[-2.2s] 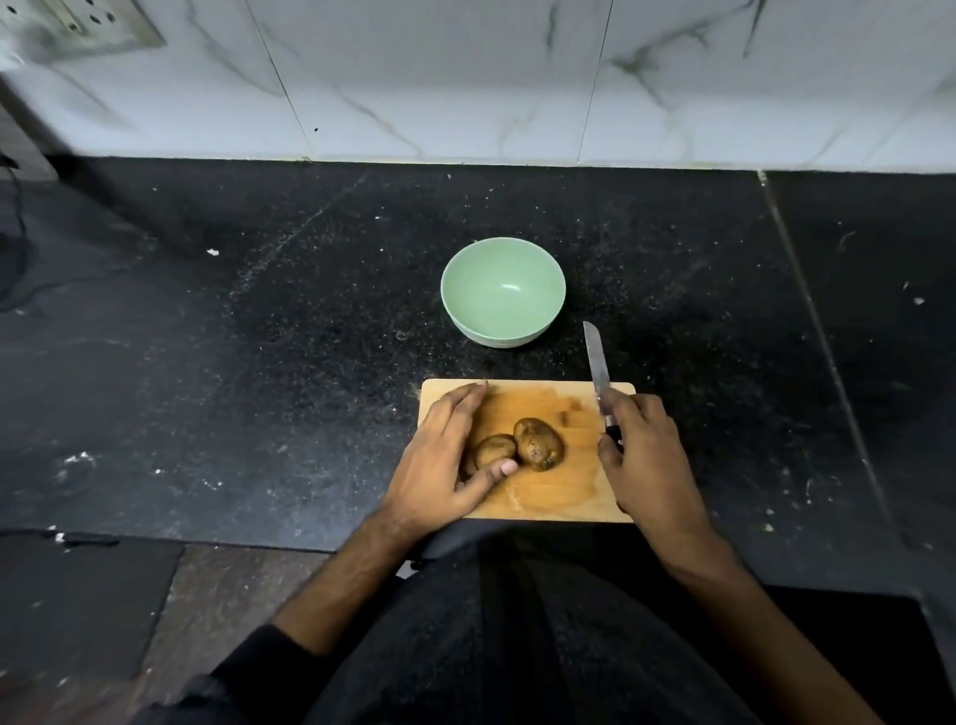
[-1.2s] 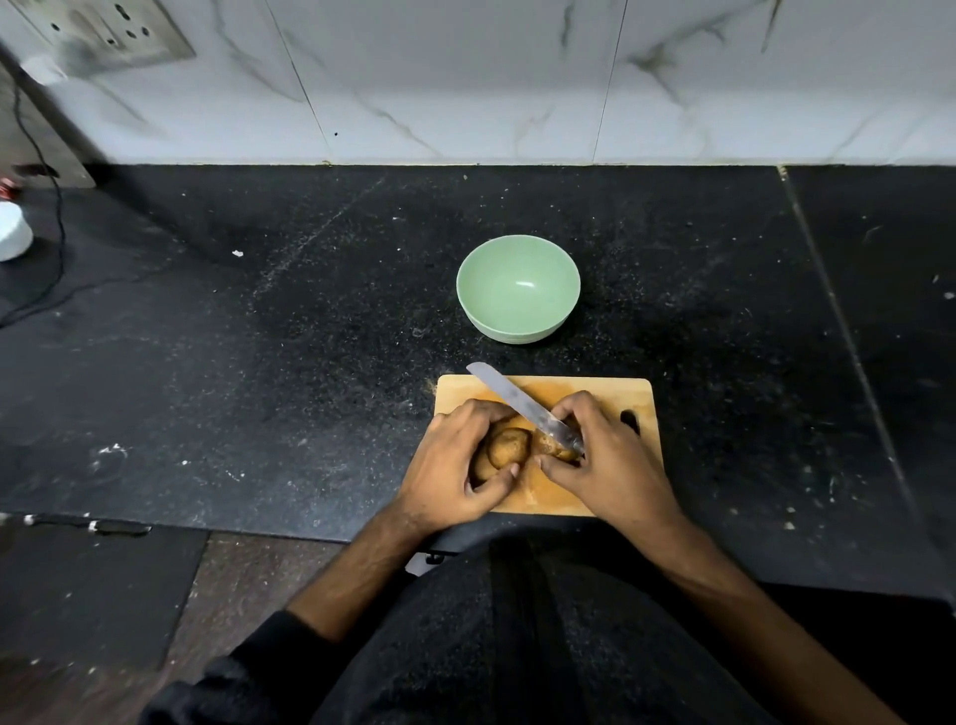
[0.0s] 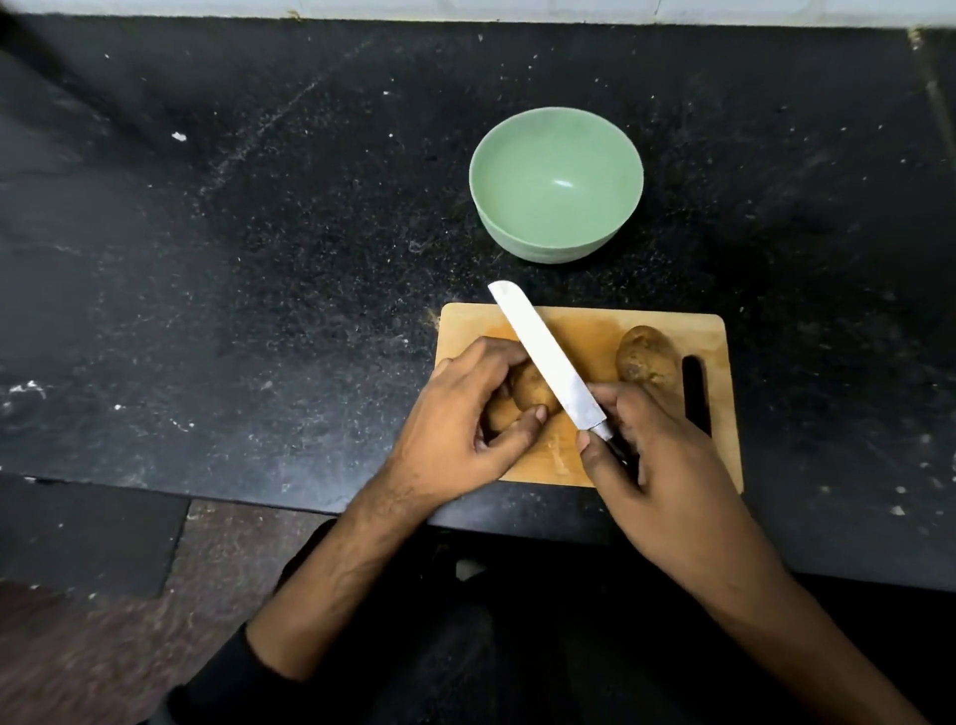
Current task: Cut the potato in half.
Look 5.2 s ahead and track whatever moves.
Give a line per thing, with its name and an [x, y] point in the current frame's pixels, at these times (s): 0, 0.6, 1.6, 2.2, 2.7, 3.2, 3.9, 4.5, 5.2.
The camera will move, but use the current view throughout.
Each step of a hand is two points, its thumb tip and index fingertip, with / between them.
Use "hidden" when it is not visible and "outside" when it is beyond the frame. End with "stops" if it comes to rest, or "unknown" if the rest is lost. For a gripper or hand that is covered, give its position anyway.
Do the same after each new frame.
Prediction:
steel knife with black handle: [568, 386] [562, 383] [549, 420] [551, 420] [552, 436] [539, 408] [531, 383] [569, 455] [557, 444]
smaller brown potato: [535, 386] [539, 392] [515, 400] [511, 397] [511, 406] [512, 396] [512, 394] [510, 390] [489, 394]
left hand: [539, 409]/[532, 355] [557, 410]/[538, 355] [519, 401]/[507, 366] [516, 396]/[498, 359] [520, 404]/[509, 369] [513, 398]/[503, 366] [512, 396]/[499, 366] [507, 387]/[492, 359] [505, 388]/[485, 347]
right hand: [583, 436]/[576, 398] [562, 431]/[557, 391] [552, 455]/[539, 418] [559, 450]/[567, 461] [557, 459]/[566, 485] [547, 441]/[551, 433] [554, 427]/[545, 395] [589, 487]/[593, 490] [565, 473]/[568, 469]

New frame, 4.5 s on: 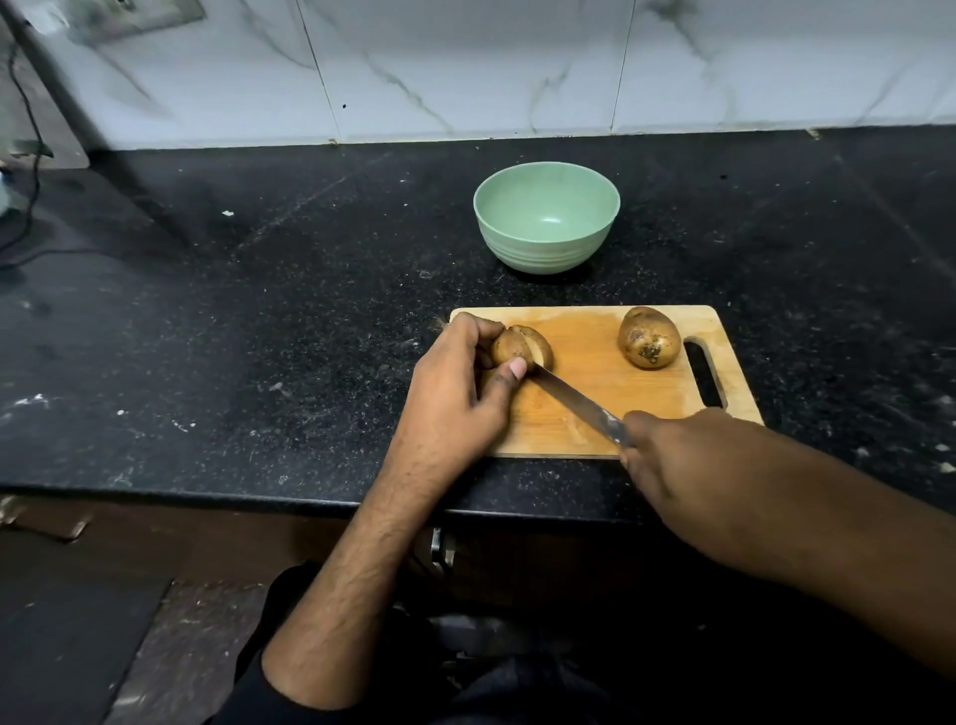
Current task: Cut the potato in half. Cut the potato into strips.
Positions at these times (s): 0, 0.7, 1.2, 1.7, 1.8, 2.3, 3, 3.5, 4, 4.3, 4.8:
steel knife with black handle: [586, 410] [572, 392] [592, 372] [552, 381] [551, 384] [539, 387] [532, 388] [533, 387] [532, 388] [527, 393] [527, 395]
smaller brown potato: [520, 350] [500, 353] [505, 363] [504, 365] [503, 368] stops
potato half with notched pale face: hidden [552, 340] [584, 328] [559, 341] stops
left hand: [517, 362]/[501, 336] [515, 358]/[494, 324] [532, 372]/[506, 319] [516, 381]/[504, 338] [514, 385]/[502, 342] [518, 382]/[498, 348] [515, 381]/[496, 362] [516, 381]/[495, 360] [520, 382]/[498, 364] [512, 381]/[496, 362] [512, 377]/[496, 365]
right hand: [611, 439]/[616, 449] [584, 414]/[586, 426] [603, 393]/[601, 395] [561, 405]/[582, 427] [560, 406]/[575, 426] [548, 410]/[569, 430] [551, 414]/[552, 409] [554, 411]/[554, 410] [553, 416]/[557, 418] [546, 424]/[551, 423] [556, 435]/[555, 422]

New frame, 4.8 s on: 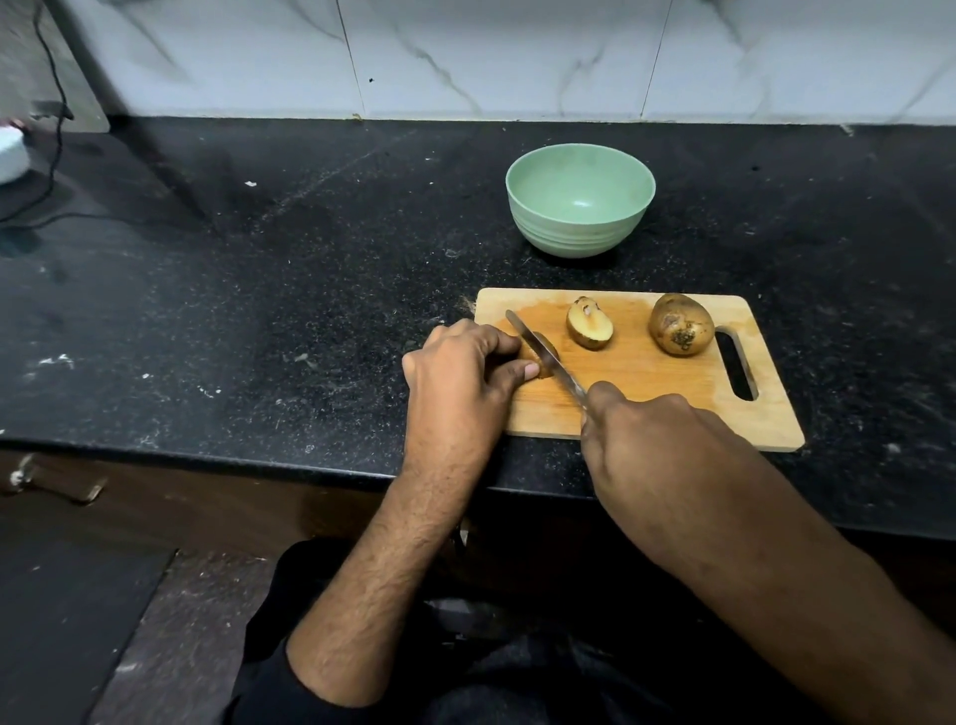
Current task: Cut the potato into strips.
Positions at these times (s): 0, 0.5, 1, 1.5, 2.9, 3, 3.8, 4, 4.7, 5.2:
steel knife with black handle: [560, 374] [561, 378] [548, 374] [608, 426] [587, 380] [586, 379] [557, 364] [559, 371] [643, 424] [603, 378]
right hand: [589, 414]/[586, 402] [597, 431]/[589, 405] [593, 427]/[577, 395] [638, 457]/[651, 484] [603, 401]/[622, 421] [604, 402]/[621, 423] [592, 403]/[582, 381] [593, 411]/[580, 387] [674, 446]/[717, 494] [619, 401]/[631, 428]

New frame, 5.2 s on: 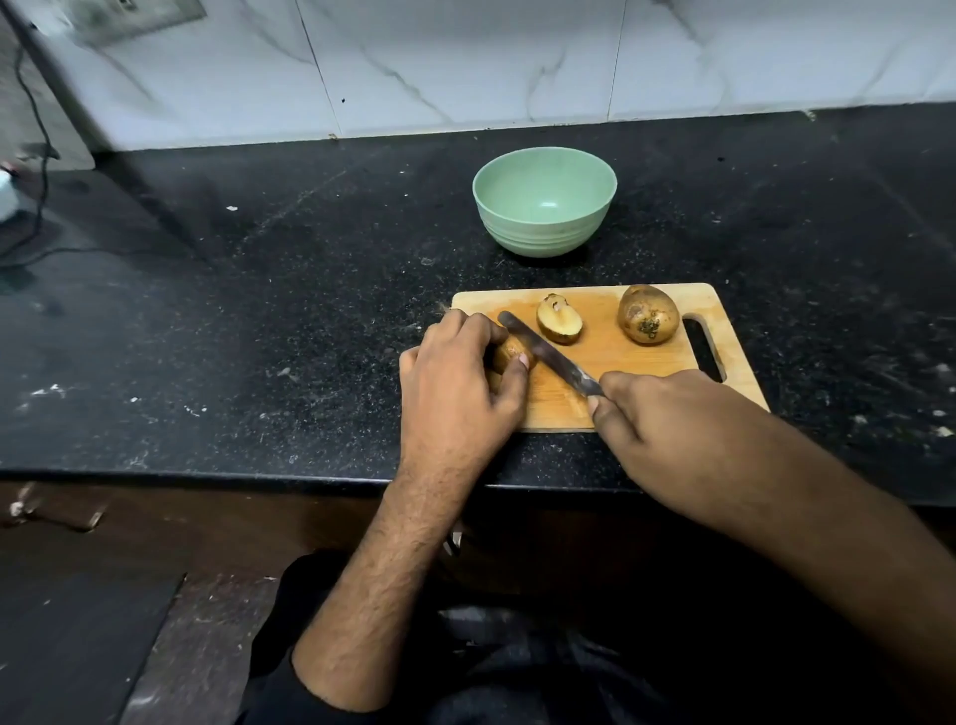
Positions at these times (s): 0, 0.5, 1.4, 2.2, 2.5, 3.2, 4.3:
steel knife with black handle: [568, 369] [542, 355] [599, 410] [567, 364] [561, 359] [583, 390] [554, 394]
right hand: [584, 391]/[598, 416] [578, 384]/[568, 373] [637, 435]/[652, 467] [588, 383]/[596, 408] [579, 378]/[594, 409] [610, 410]/[611, 432] [574, 408]/[587, 432]

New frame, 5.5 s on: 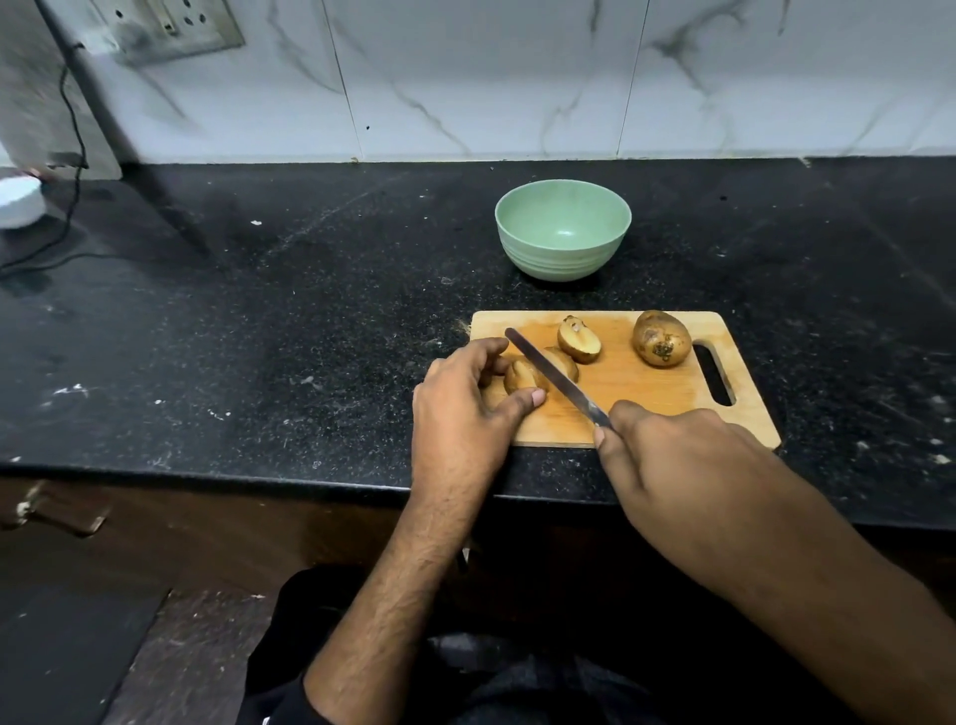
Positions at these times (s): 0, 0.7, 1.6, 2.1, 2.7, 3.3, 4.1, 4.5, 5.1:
steel knife with black handle: [569, 390] [576, 399] [543, 415] [544, 414] [568, 446] [552, 422] [546, 418] [546, 413] [599, 450]
smaller brown potato: [524, 377] [521, 379] [510, 389] [512, 390] [511, 385] [508, 389] [511, 384] stops
left hand: [545, 390]/[507, 337] [553, 393]/[512, 364] [518, 390]/[505, 376] [507, 390]/[501, 375] [509, 393]/[505, 387] stops
right hand: [593, 413]/[614, 441] [601, 417]/[606, 433] [555, 437]/[561, 444] [579, 442]/[572, 436] [592, 481]/[603, 496] [568, 442]/[576, 454] [573, 436]/[573, 435] [592, 442]/[580, 437] [629, 470]/[648, 495]

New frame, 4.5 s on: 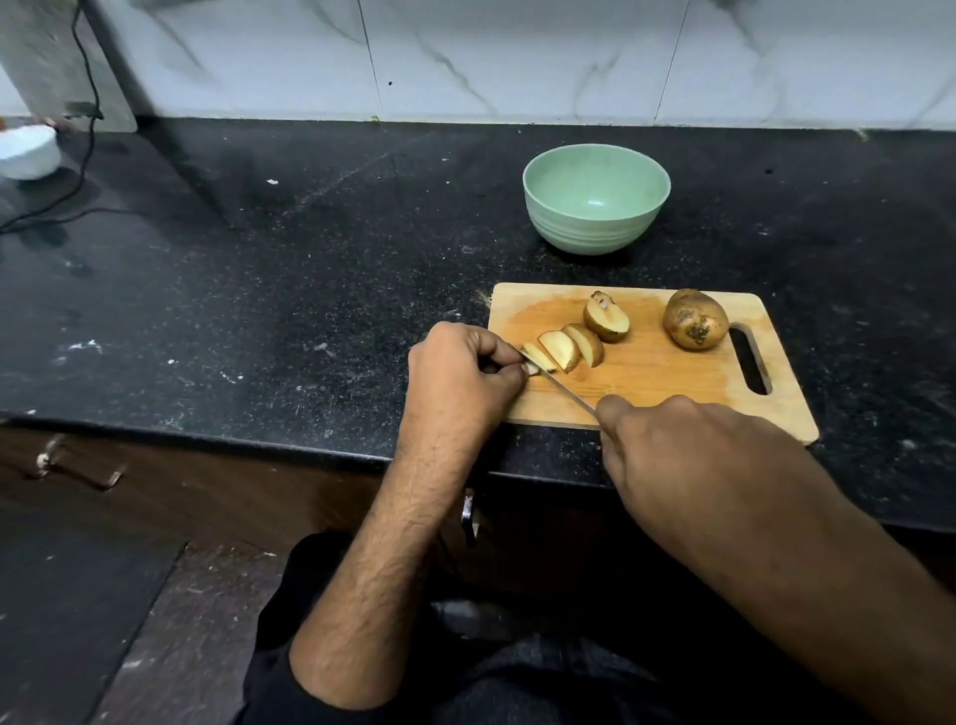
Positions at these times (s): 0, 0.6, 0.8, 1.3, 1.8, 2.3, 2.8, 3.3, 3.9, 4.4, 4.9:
steel knife with black handle: [569, 393] [626, 435] [640, 397] [621, 407] [574, 398] [569, 393] [578, 407] [603, 407] [550, 381] [549, 379] [590, 420]
left hand: [523, 365]/[523, 368] [529, 365]/[527, 367] [531, 369]/[520, 350] [544, 374]/[541, 345] [526, 365]/[518, 356] [529, 363]/[517, 357] [529, 362]/[517, 359] [525, 365]/[519, 354] [523, 365]/[516, 360] [518, 362]/[511, 361] [519, 362]/[510, 364]
right hand: [617, 426]/[604, 419] [658, 458]/[677, 485] [663, 431]/[696, 475] [642, 431]/[654, 462] [587, 421]/[593, 430] [580, 413]/[583, 419] [599, 440]/[600, 450] [620, 432]/[641, 472] [564, 401]/[567, 403] [569, 407]/[566, 399] [610, 447]/[614, 473]

